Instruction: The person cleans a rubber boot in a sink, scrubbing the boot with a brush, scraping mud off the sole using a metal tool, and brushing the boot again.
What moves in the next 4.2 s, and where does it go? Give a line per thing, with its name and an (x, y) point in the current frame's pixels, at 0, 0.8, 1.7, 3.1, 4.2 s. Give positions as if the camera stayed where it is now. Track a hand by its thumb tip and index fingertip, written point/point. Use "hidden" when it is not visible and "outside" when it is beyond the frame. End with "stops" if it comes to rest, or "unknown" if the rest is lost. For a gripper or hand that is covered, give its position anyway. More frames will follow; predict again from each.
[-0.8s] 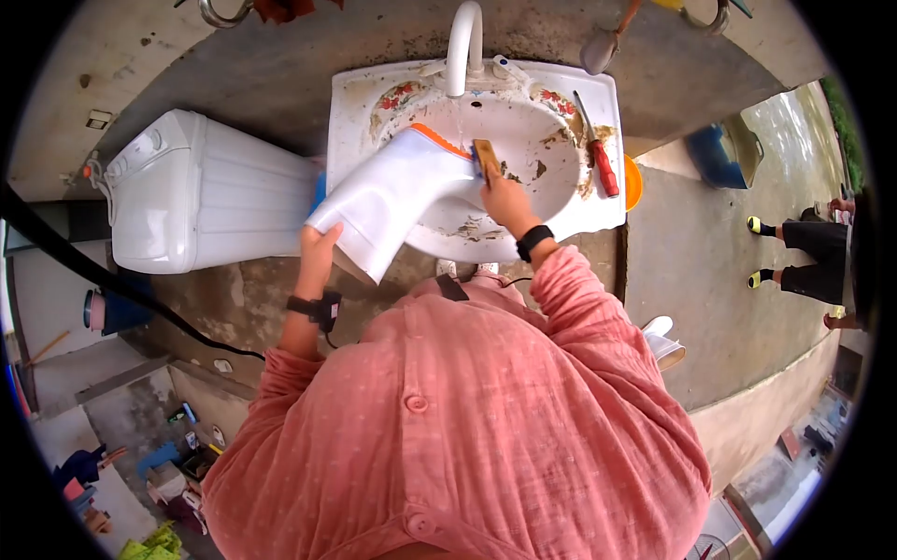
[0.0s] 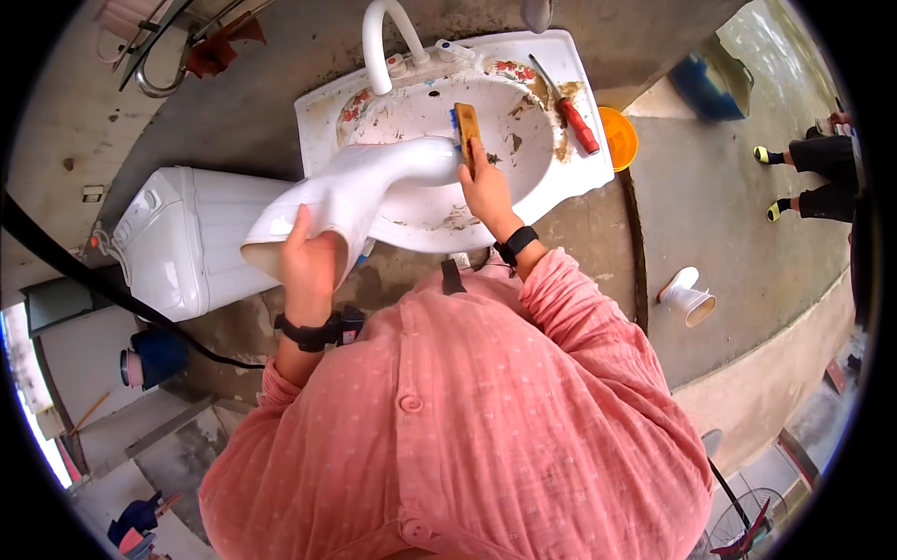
white rubber boot with orange sole: (350, 193) (297, 206) (339, 215) (367, 233) (335, 205)
wooden scrub brush with blue bristles: (467, 136) (430, 154) (441, 133) (458, 148) (451, 151)
left hand: (294, 206)/(310, 190) (250, 264)/(242, 233) (385, 175)/(372, 133) (388, 157)/(380, 131) (360, 129)/(356, 111)
right hand: (461, 166)/(478, 138) (402, 154)/(414, 153) (417, 146)/(425, 132) (461, 175)/(457, 152) (471, 174)/(461, 151)

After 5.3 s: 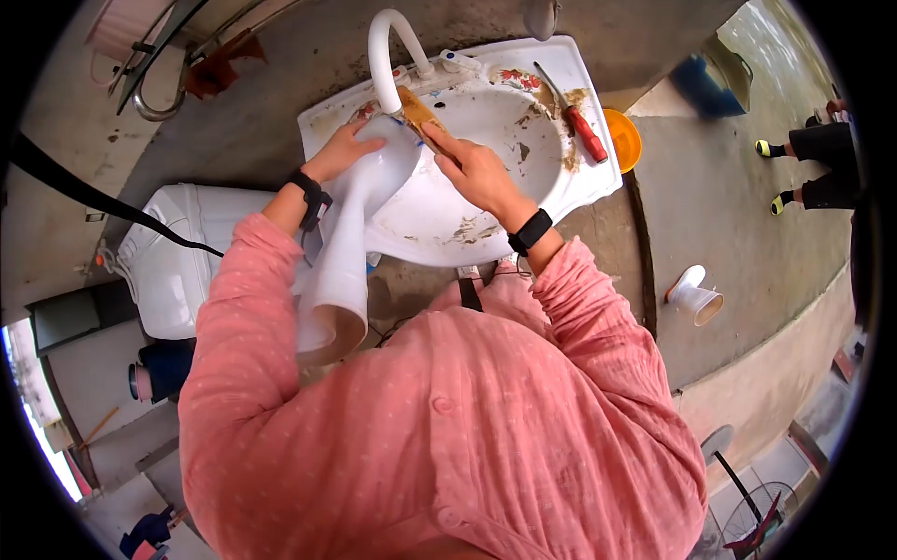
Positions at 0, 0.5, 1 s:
white rubber boot with orange sole: (346, 228) (342, 219) (395, 198)
wooden scrub brush with blue bristles: (419, 119) (409, 132) (478, 144)
left hand: (381, 143)/(382, 132) (365, 123)/(388, 137) (326, 141)/(368, 126)
right hand: (447, 161)/(435, 130) (439, 173)/(431, 139) (482, 186)/(494, 153)

